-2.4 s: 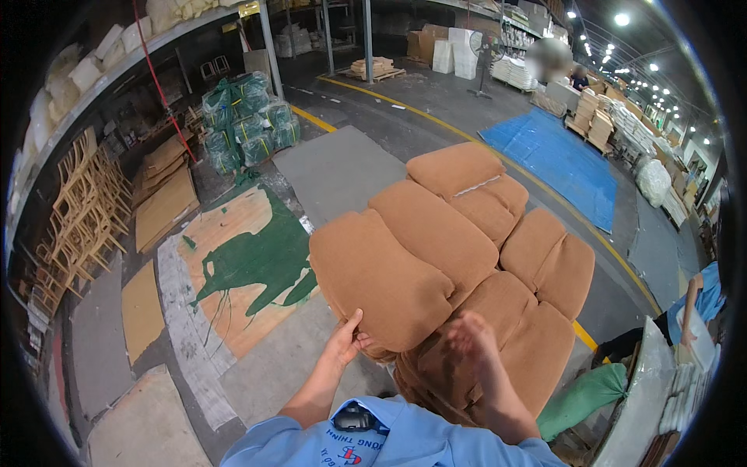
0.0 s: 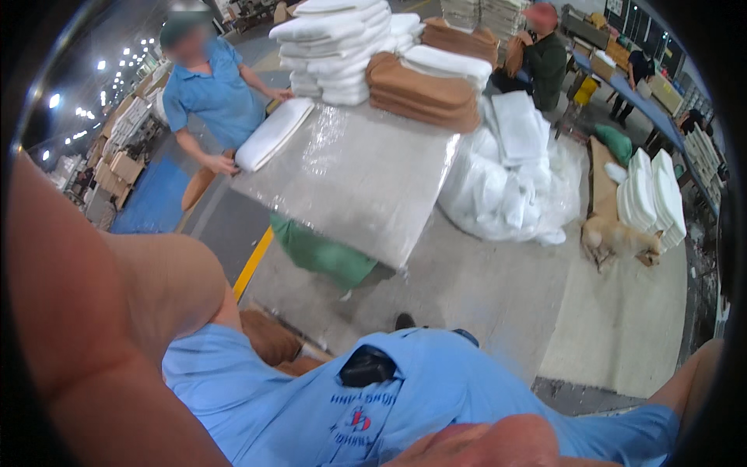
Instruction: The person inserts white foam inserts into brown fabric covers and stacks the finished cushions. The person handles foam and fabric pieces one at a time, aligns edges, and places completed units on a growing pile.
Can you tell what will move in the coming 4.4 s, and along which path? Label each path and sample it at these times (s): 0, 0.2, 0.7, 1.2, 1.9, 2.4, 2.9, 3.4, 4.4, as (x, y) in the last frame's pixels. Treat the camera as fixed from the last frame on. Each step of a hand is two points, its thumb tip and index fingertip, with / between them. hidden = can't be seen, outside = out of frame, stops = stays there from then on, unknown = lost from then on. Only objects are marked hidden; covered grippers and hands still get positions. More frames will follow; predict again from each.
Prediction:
white foam insert: (447, 62) (447, 62) (447, 62) (447, 62) (447, 62) (449, 52) (448, 39) (397, 119) (388, 220)

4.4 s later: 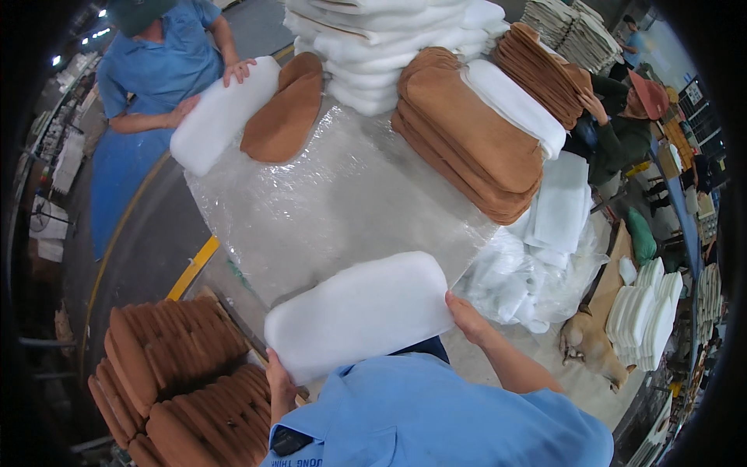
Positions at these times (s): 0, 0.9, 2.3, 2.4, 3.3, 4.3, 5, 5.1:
white foam insert: (357, 313) (355, 299) (358, 312) (357, 312) (361, 298) (378, 310) (380, 303) (373, 301)
left hand: (264, 345)/(281, 344) (246, 308)/(263, 304) (358, 330)/(344, 300) (358, 328)/(344, 298) (358, 325)/(340, 291) (369, 343)/(374, 311) (363, 336)/(367, 306) (363, 335)/(366, 304)
right hand: (444, 292)/(434, 301) (446, 236)/(435, 247) (377, 256)/(372, 256) (378, 262)/(374, 262) (398, 265)/(400, 261) (414, 290)/(418, 285) (452, 266)/(447, 262) (415, 286)/(415, 288)

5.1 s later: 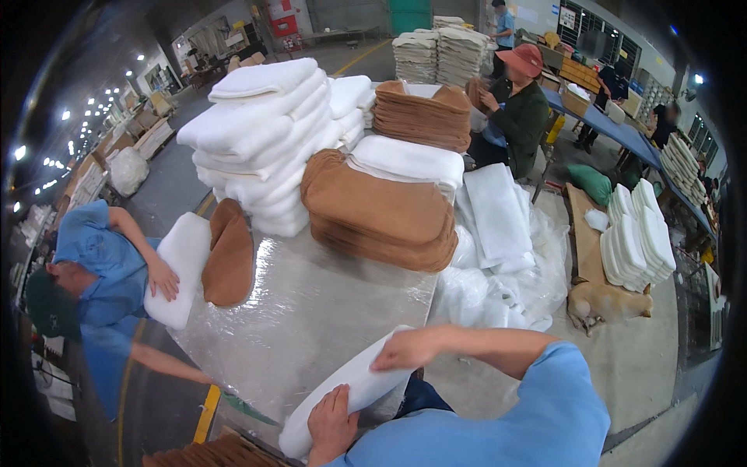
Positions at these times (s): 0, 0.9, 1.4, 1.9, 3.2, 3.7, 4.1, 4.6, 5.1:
white foam insert: (353, 383) (353, 375) (356, 365) (354, 372) (352, 359) hidden hidden hidden (342, 362)
white foam insert: (407, 160) (407, 160) (407, 160) (416, 154) (261, 58) (251, 95) stops
bunch of brown fabric covers: (423, 104) (423, 104) (423, 104) (423, 104) (423, 104) (423, 104) (427, 110) (428, 114) (437, 98)
left hand: (357, 413)/(347, 387) (358, 395)/(342, 370) (349, 382)/(331, 364) (341, 390)/(320, 377) (339, 375)/(323, 366) (330, 380)/(309, 364) (324, 369)/(308, 354) (332, 376)/(322, 360) (328, 375)/(314, 360)
right hand: (376, 358)/(383, 359) (421, 306)/(419, 317) (463, 203)/(460, 209) (444, 156)/(441, 160) (292, 58)/(284, 68) (417, 126)/(415, 132) (475, 100)/(490, 119) (462, 109)/(468, 117) (463, 83)/(465, 87)

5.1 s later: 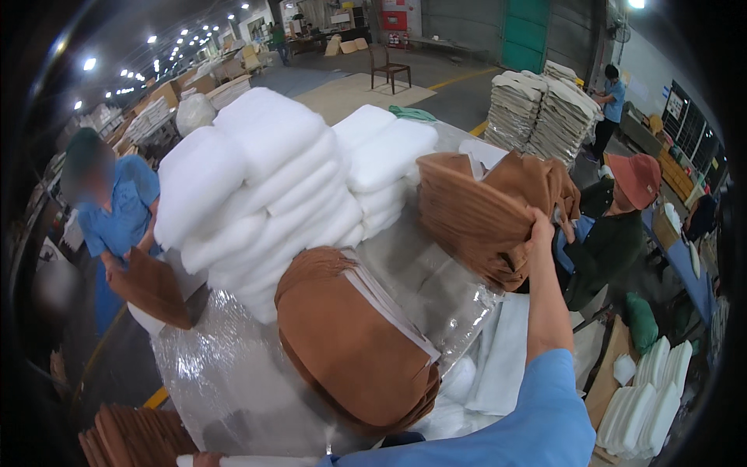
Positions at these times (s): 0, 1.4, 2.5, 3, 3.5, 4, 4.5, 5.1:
bunch of brown fabric covers: (493, 201) (369, 353) (353, 354) stops
bunch of brown fabric covers: (473, 248) (473, 248) (469, 236) (475, 235) (492, 197) (509, 186) (347, 135) (367, 334)
left hand: (234, 466)/(228, 451) outside/(237, 458) outside/(225, 456) outside/(227, 453) outside/(225, 459) outside/(232, 455) stops
right hand: (531, 203)/(534, 203) (433, 384)/(446, 378) (510, 251)/(513, 265) (511, 250)/(516, 256) (518, 182)/(514, 178) (580, 50)/(547, 36) (574, 197)/(529, 156) (429, 397)/(429, 391)

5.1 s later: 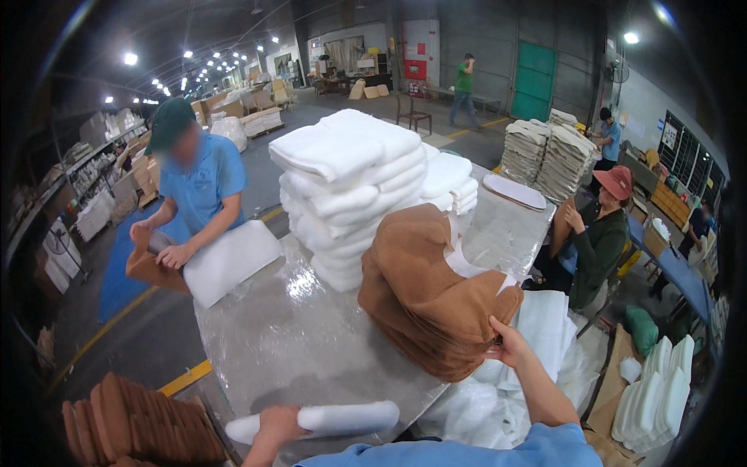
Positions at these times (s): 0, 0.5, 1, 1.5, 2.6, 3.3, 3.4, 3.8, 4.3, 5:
white foam insert: (315, 420) (311, 427) (315, 423) (306, 425) (304, 453) (307, 455) (307, 457) (310, 456) (311, 453) (301, 448)
bunch of brown fabric covers: (439, 280) (426, 283) (421, 289) (390, 300) stops
single brown fabric cover: hidden hidden hidden (417, 283) (417, 283) (417, 283) (417, 283) (417, 283) (436, 273) (397, 329)
left hand: (312, 434)/(298, 420) (308, 437)/(294, 425) (311, 437)/(300, 423) (316, 440)/(308, 411) (219, 436)/(233, 440) outside/(289, 454) outside/(289, 455) outside/(289, 451) outside/(291, 445) (280, 453)/(284, 443)
right hand: (492, 315)/(487, 321) (397, 227)/(405, 214) (378, 244)/(386, 214) (343, 437)/(331, 413) (399, 441)/(378, 447) outside/(308, 460) outside/(311, 453) (362, 413)/(364, 399) (485, 316)/(485, 301) (407, 255)/(427, 253)

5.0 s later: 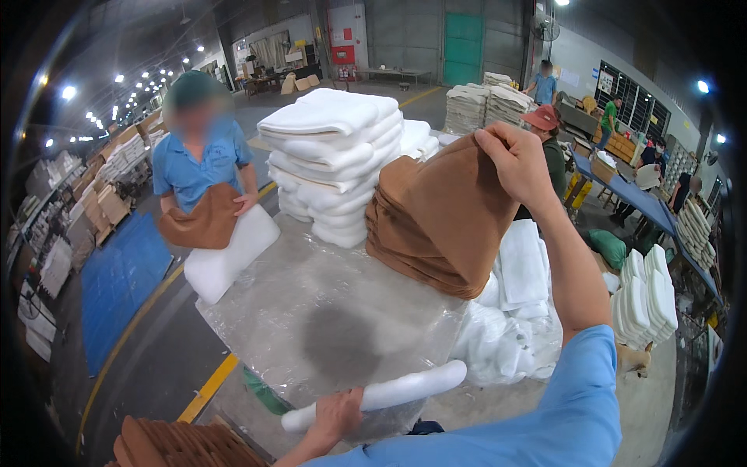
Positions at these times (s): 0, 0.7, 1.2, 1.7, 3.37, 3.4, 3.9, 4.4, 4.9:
white foam insert: (376, 395) (372, 413) (371, 418) (371, 418) (371, 418) (371, 418) (371, 418) (368, 417) (376, 420)
single brown fabric cover: (463, 208) (418, 299) (397, 287) (373, 334) (372, 387) (373, 388) (406, 367) (488, 323) (461, 305)
left hand: (357, 410)/(358, 397) (368, 429)/(365, 410) (340, 366)/(371, 361) (343, 361)/(338, 353) (377, 413)/(386, 384) (377, 414)/(386, 385) (378, 415)/(404, 383) (354, 430)/(353, 417) (360, 436)/(356, 423)
right hand: (480, 135)/(482, 139) (431, 213)/(431, 218) (454, 188)/(442, 194) (412, 331)/(407, 307) (406, 350)/(406, 343) (405, 350)/(405, 342) (433, 321)/(431, 315) (523, 257)/(517, 247) (513, 260)/(514, 251)

